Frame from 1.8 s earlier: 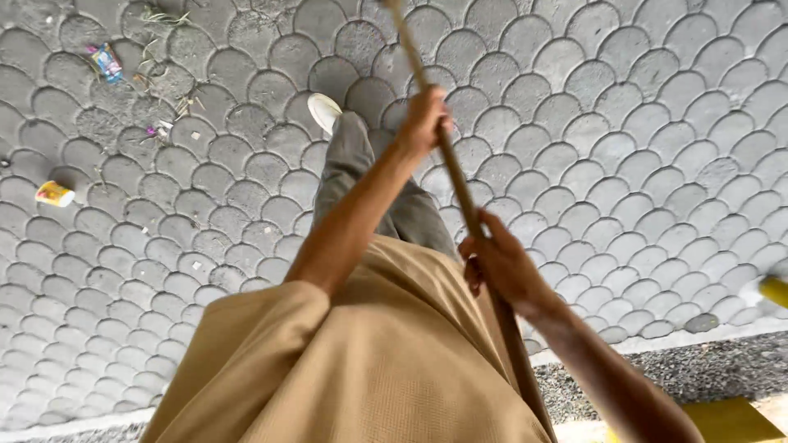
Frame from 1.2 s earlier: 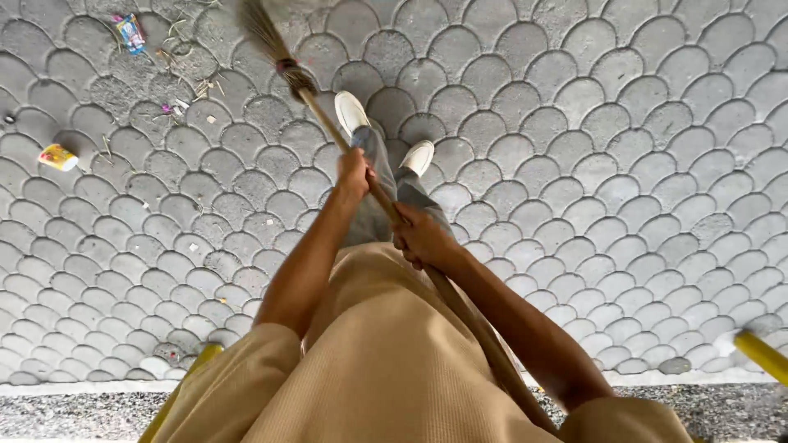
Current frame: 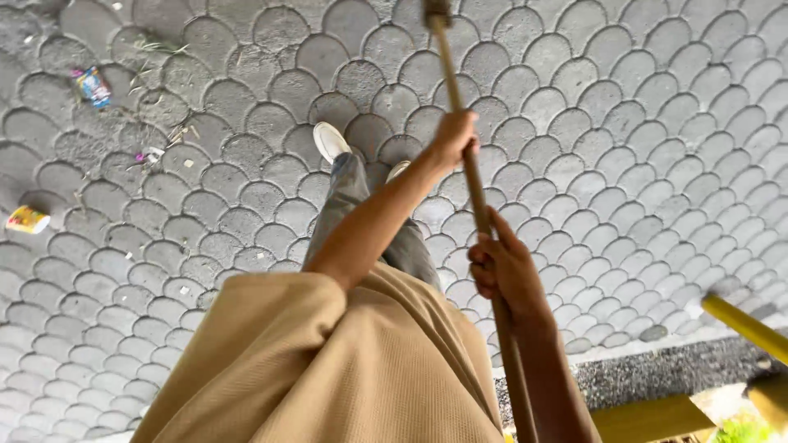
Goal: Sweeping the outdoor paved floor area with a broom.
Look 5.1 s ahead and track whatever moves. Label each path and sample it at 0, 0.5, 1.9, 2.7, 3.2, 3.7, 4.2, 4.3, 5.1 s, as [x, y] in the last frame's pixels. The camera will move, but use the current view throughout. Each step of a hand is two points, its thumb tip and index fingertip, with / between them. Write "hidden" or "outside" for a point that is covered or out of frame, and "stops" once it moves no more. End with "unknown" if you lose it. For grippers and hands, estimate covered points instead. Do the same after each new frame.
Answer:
stick broom with wooden handle: [468, 150] [352, 143] [526, 49] [557, 62] [390, 88] [440, 160] [416, 129] [473, 129] outside
left hand: [474, 119]/[473, 129] [347, 114]/[356, 124] [514, 35]/[513, 42] [547, 54]/[548, 63] [382, 53]/[387, 64] [454, 132]/[449, 137] [426, 95]/[428, 106] [480, 100]/[481, 108] outside
right hand: [482, 240]/[488, 210] [373, 203]/[373, 176] [559, 95]/[558, 90] [587, 129]/[583, 109] [441, 163]/[439, 130] [453, 225]/[451, 210] [438, 226]/[444, 195] [478, 218]/[485, 189] outside

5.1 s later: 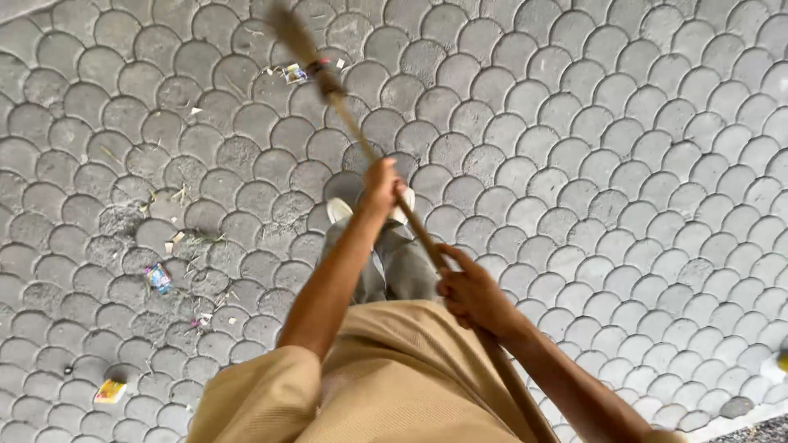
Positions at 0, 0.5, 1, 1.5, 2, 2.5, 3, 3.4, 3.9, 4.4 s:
stick broom with wooden handle: [396, 197] [377, 198] [419, 148] [335, 179] [452, 200] [313, 236] [339, 262] [306, 245] [410, 172] [348, 91]
left hand: [393, 159]/[391, 166] [377, 179]/[375, 186] [423, 123]/[422, 131] [329, 162]/[333, 166] [456, 173]/[455, 181] [321, 205]/[327, 211] [362, 236]/[364, 235] [320, 208]/[328, 215] [423, 151]/[423, 158] [350, 79]/[356, 89]
right hand: [445, 273]/[440, 244] [406, 267]/[391, 258] [444, 223]/[445, 193] [372, 227]/[366, 207] [462, 281]/[466, 255] [337, 309]/[338, 281] [336, 328]/[341, 313] [315, 329]/[321, 298] [414, 236]/[421, 214] [415, 187]/[411, 162]

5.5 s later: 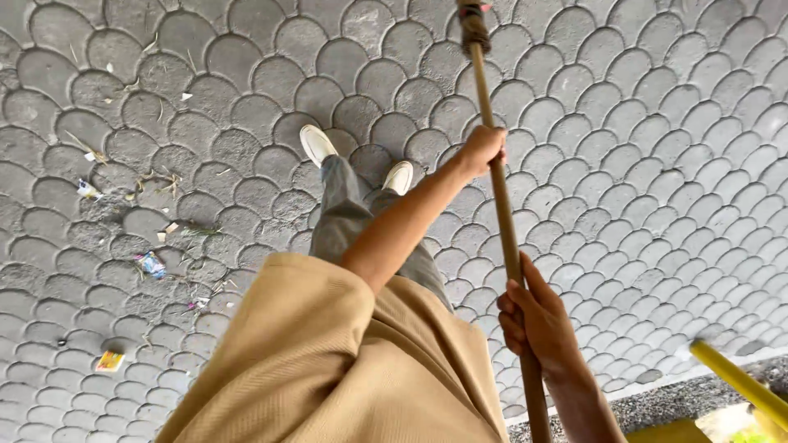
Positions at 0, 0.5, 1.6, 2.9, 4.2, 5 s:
stick broom with wooden handle: [495, 162] [318, 168] [458, 203] [455, 145] [315, 51] [376, 20]
left hand: [499, 138]/[500, 138] [311, 133]/[313, 133] [446, 154]/[449, 163] [462, 123]/[460, 125] [320, 27]/[325, 37] [367, 2]/[374, 12]
right hand: [507, 282]/[511, 246] [393, 261]/[379, 230] [510, 329]/[505, 293] [460, 243]/[458, 217] [349, 124]/[355, 103] [440, 80]/[434, 66]

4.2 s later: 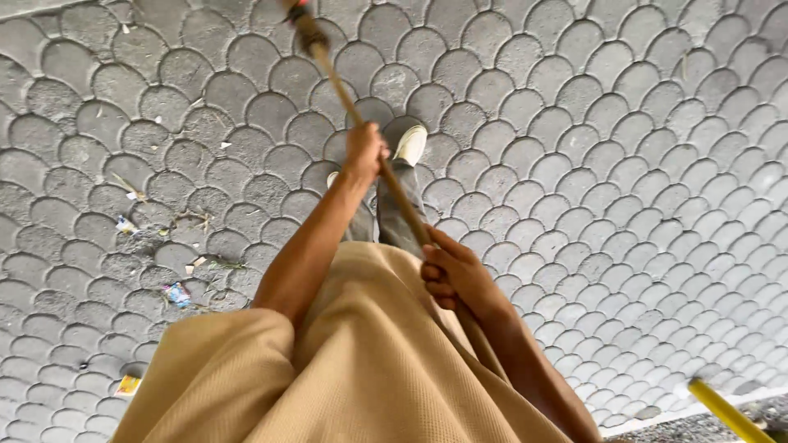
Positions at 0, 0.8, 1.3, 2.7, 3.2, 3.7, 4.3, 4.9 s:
stick broom with wooden handle: [383, 162] [435, 139] [369, 140] [455, 210] [335, 227] [353, 232] [380, 217] [258, 241]
left hand: [378, 126]/[381, 133] [419, 106]/[425, 115] [356, 109]/[361, 118] [470, 170]/[471, 178] [343, 193]/[340, 189] [370, 205]/[365, 206] [399, 169]/[401, 173] [266, 188]/[274, 192]
right hand: [425, 249]/[425, 224] [499, 216]/[491, 197] [425, 199]/[418, 181] [446, 311]/[452, 284] [354, 320]/[356, 294] [374, 296]/[364, 299] [387, 357]/[392, 321] [304, 353]/[301, 317]

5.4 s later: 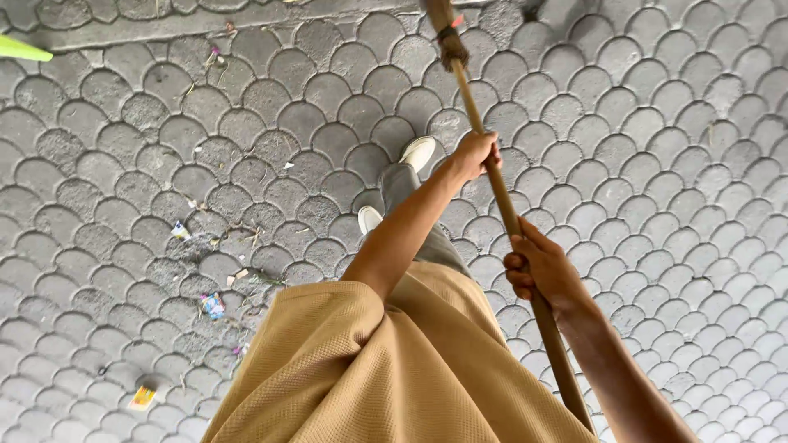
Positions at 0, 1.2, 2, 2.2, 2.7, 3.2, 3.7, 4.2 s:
stick broom with wooden handle: [490, 164] [455, 53] [524, 32] [460, 54] [597, 19] [449, 37] [527, 25] outside
left hand: [491, 133]/[492, 144] [461, 17]/[464, 33] [517, 32]/[518, 45] [445, 52]/[449, 65] [583, 20]/[584, 28] [423, 29]/[428, 41] [517, 38]/[521, 41] outside/[473, 3]
right hand: [512, 239]/[510, 217] outside [562, 32]/[551, 37] [502, 74]/[502, 74] [647, 35]/[632, 39] [525, 56]/[512, 36] [590, 29]/[576, 56] [565, 36]/[557, 11]

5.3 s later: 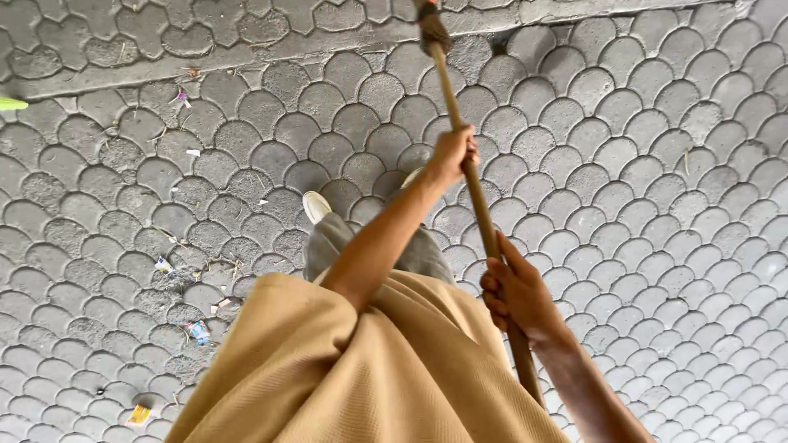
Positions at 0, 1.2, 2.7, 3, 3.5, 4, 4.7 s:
stick broom with wooden handle: [468, 162] [406, 109] outside [368, 44] outside outside outside
left hand: [466, 127]/[467, 139] [423, 106]/[420, 110] outside/[509, 1] [352, 48]/[363, 52] outside outside outside
right hand: [490, 262]/[489, 232] [435, 154]/[423, 157] [559, 12]/[549, 9] [428, 67]/[418, 49] outside outside outside

